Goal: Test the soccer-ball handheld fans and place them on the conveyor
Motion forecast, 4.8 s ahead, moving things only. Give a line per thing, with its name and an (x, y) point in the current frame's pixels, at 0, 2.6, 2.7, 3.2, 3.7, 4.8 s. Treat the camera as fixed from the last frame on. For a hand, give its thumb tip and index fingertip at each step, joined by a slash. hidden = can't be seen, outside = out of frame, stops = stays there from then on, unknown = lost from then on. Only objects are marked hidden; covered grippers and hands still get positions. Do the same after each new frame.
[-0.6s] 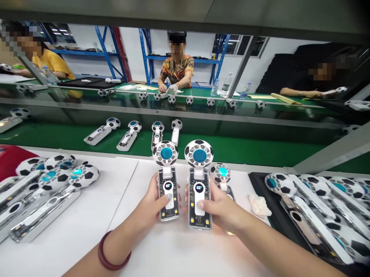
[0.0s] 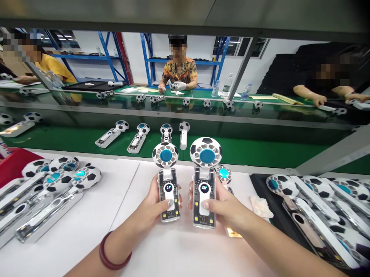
soccer-ball handheld fan: (168, 185) (201, 128) stops
soccer-ball handheld fan: (205, 184) (258, 124) stops
soccer-ball handheld fan: (166, 135) (200, 142) (205, 142) (178, 163) (169, 180) (173, 187)
soccer-ball handheld fan: (184, 135) (208, 138) (211, 139) (225, 159) (200, 182) (202, 187)
left hand: (175, 198)/(169, 174) (208, 138)/(205, 139) (211, 137)/(209, 140) (180, 139)/(185, 148) (175, 175)/(166, 159) (180, 196)/(178, 185)
right hand: (201, 202)/(197, 173) (206, 136)/(208, 135) (209, 135)/(208, 139) (228, 130)/(215, 138) (195, 166)/(205, 149) (199, 202)/(195, 178)

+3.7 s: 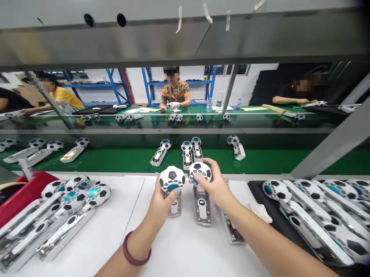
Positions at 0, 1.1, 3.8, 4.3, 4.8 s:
soccer-ball handheld fan: (173, 191) (178, 196) hidden (200, 142) (204, 139)
soccer-ball handheld fan: (201, 192) (203, 196) hidden (240, 141) (240, 141)
soccer-ball handheld fan: (161, 152) (161, 152) (161, 152) (161, 152) (227, 145)
soccer-ball handheld fan: (187, 155) (187, 155) (187, 155) (187, 155) (260, 143)
left hand: (177, 186)/(169, 172) (183, 205)/(181, 197) unknown
right hand: (194, 176)/(202, 161) (200, 209)/(196, 188) unknown

